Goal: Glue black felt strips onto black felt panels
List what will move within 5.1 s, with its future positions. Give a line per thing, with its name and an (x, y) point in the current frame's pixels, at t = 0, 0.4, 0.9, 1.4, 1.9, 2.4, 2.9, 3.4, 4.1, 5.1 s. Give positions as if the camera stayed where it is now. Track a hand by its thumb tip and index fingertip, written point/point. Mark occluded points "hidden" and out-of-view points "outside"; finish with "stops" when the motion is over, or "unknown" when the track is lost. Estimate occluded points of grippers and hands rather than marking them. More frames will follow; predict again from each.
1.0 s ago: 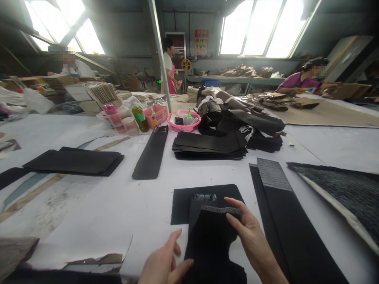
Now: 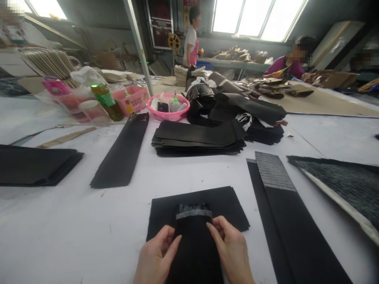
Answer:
black felt strip with grey adhesive edge: (194, 254) (194, 253) (194, 249) (194, 249) (193, 250) (194, 248) (194, 248) (194, 249) (195, 251) (194, 268)
left hand: (181, 236)/(174, 246) (176, 228)/(171, 245) (177, 225)/(173, 241) (176, 222)/(171, 239) (177, 221)/(171, 238) (178, 221)/(172, 238) (178, 221)/(171, 239) (178, 221)/(171, 237) (176, 221)/(171, 237) (174, 222)/(173, 234)
right hand: (210, 224)/(212, 233) (209, 224)/(212, 230) (210, 221)/(214, 228) (211, 219)/(213, 228) (210, 217)/(213, 227) (210, 217)/(214, 227) (210, 216)/(214, 227) (210, 216)/(214, 227) (210, 216)/(214, 226) (213, 217)/(215, 226)

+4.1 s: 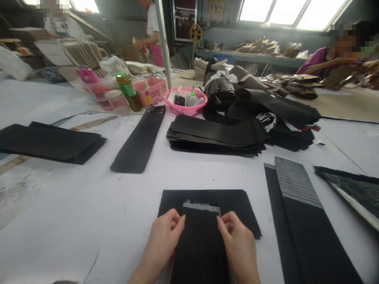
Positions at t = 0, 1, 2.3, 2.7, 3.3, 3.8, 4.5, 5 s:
black felt strip with grey adhesive edge: (201, 248) (199, 264) (199, 271) (198, 272) (199, 272) (198, 273) (198, 270) (198, 268)
left hand: (185, 216)/(179, 230) (183, 216)/(180, 227) (188, 223)/(197, 211) (188, 219)/(197, 213) (189, 212)/(194, 200) (194, 210)/(197, 207) (192, 213)/(201, 204) (192, 213)/(200, 205)
right hand: (219, 217)/(222, 228) (222, 219)/(223, 228) (221, 218)/(220, 221) (220, 210)/(220, 214) (206, 205)/(204, 203) (205, 208)/(204, 209) (207, 211)/(203, 210) (209, 209)/(204, 208)

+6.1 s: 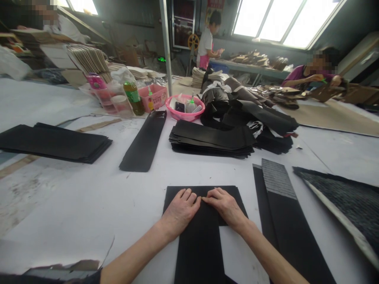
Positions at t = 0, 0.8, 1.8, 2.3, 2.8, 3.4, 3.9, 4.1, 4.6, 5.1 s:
black felt strip with grey adhesive edge: (200, 245) (200, 250) (200, 249) (200, 249) (199, 252) (200, 249) (201, 246) (201, 245) (201, 247) (200, 254)
left hand: (193, 205)/(201, 198) (194, 206)/(204, 199) (195, 205)/(207, 198) (195, 205)/(208, 198) (194, 203)/(200, 198) (186, 204)/(194, 198) (183, 203)/(192, 198) (184, 204)/(191, 198) (179, 204)/(187, 196) (176, 204)/(185, 200)
right hand: (210, 202)/(203, 200) (220, 204)/(207, 200) (222, 202)/(212, 200) (225, 203)/(212, 200) (210, 201)/(205, 196) (204, 205)/(195, 199) (205, 204)/(194, 197) (204, 204)/(194, 198) (205, 204)/(195, 198) (202, 202)/(205, 200)

